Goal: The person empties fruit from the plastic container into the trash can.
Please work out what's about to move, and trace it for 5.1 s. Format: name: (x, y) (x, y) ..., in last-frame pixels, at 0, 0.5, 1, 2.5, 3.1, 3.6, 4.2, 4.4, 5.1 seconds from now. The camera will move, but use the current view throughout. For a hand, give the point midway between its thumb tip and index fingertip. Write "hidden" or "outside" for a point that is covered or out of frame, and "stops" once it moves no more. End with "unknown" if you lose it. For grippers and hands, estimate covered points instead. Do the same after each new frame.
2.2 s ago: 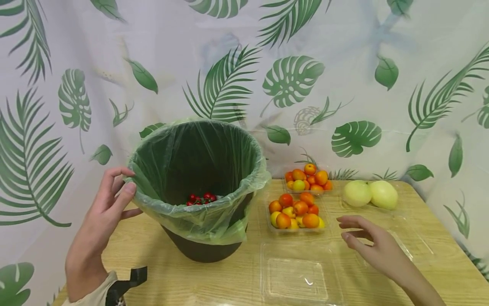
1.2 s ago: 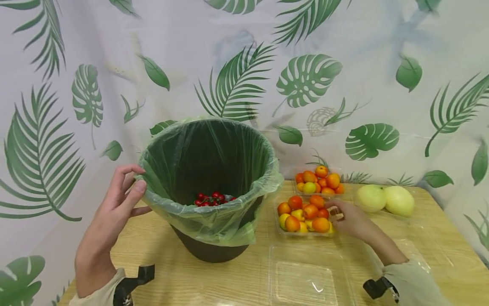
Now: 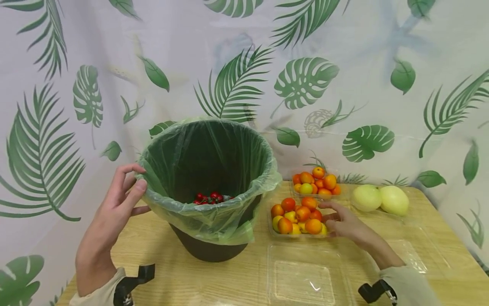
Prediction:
clear plastic fruit container: (298, 221) (301, 220) (304, 222) (329, 167) (322, 147) (306, 129) (266, 127) (259, 128) (248, 133)
batch of orange and yellow fruit: (298, 217) (301, 215) (305, 218) (330, 165) (323, 145) (306, 127) (267, 129) (261, 131) (245, 139)
right hand: (322, 210) (324, 212) (328, 207) (371, 162) (368, 140) (353, 124) (312, 122) (302, 123) (286, 128)

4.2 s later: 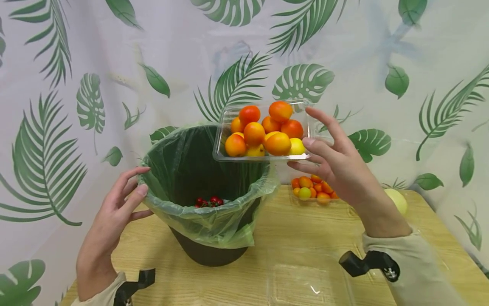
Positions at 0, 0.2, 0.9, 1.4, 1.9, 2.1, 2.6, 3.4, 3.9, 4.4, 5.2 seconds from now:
clear plastic fruit container: (264, 132) (257, 133) (247, 137) (241, 138) (239, 138) (238, 138) (234, 141) (229, 138) (230, 139) (261, 134) (322, 165)
batch of orange and yellow fruit: (265, 133) (259, 135) (245, 143) (241, 141) (240, 142) (237, 144) (235, 152) (211, 198) stops
right hand: (308, 126) (299, 127) (283, 132) (276, 137) (271, 143) (269, 146) (266, 150) (261, 146) (259, 148) (296, 142) (366, 166)

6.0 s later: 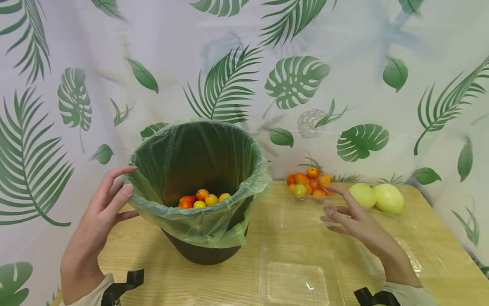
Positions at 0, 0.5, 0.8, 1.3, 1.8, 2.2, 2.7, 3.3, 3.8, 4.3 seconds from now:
clear plastic fruit container: (302, 204) (289, 226) (289, 231) stops
clear plastic fruit container: (310, 186) (310, 186) (310, 186) (310, 186) (310, 186) (310, 186) (298, 188) (293, 186) (292, 183) (300, 183)
batch of mostly orange fruit: (309, 184) (309, 184) (309, 184) (309, 184) (309, 184) (309, 184) (297, 186) (292, 182) (289, 180) (295, 183)
right hand: (326, 194) (317, 214) (318, 214) (332, 196) (328, 190) (321, 194) (323, 186) (320, 185) (321, 179) (332, 178)

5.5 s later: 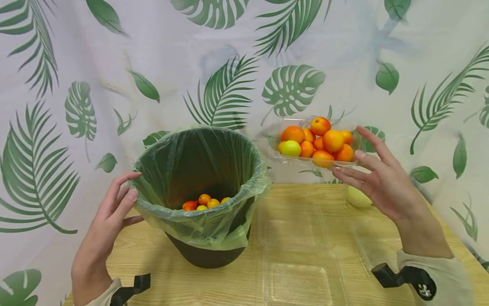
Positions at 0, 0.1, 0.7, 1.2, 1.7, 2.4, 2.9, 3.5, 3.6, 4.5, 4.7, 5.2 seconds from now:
clear plastic fruit container: (316, 144) (316, 139) (286, 126) (257, 130) (240, 136) (230, 136) (224, 138) (221, 140) (221, 140) (219, 140) (221, 139) (224, 139)
batch of mostly orange fruit: (316, 142) (316, 136) (289, 125) (260, 131) (238, 140) (228, 141) (219, 149) (217, 152) (215, 155) hidden hidden hidden
right hand: (355, 141) (355, 135) (330, 122) (300, 125) (276, 131) (263, 139) (258, 146) (257, 146) (256, 147) (252, 149) (251, 151) (255, 151)

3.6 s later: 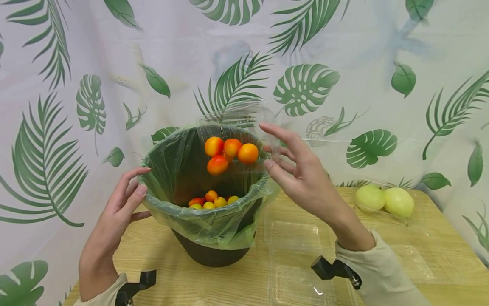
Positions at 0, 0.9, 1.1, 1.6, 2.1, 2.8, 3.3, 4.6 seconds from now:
clear plastic fruit container: (235, 139) (234, 138) (236, 138) (239, 138) (295, 119) (337, 153) (324, 168) (302, 201)
right hand: (269, 147) (265, 149) (263, 150) (268, 151) (329, 137) (367, 160) (353, 170) (328, 189)

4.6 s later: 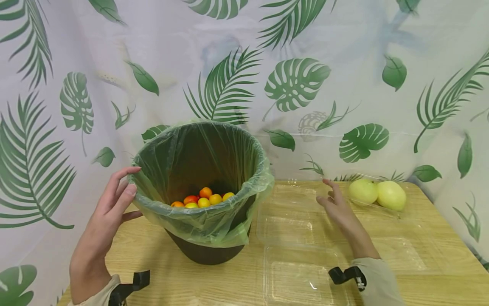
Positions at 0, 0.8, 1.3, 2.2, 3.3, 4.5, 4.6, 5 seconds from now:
clear container with two pale green fruits: (377, 196) (377, 196) (377, 196) (377, 196) (383, 200) (396, 200) (399, 200) (404, 197)
empty clear plastic tray: (399, 251) (399, 251) (399, 251) (399, 251) (386, 253) (383, 258) stops
right hand: (321, 185) (376, 167) (405, 174) (406, 201) (399, 205) (415, 204) (417, 205) (415, 201)

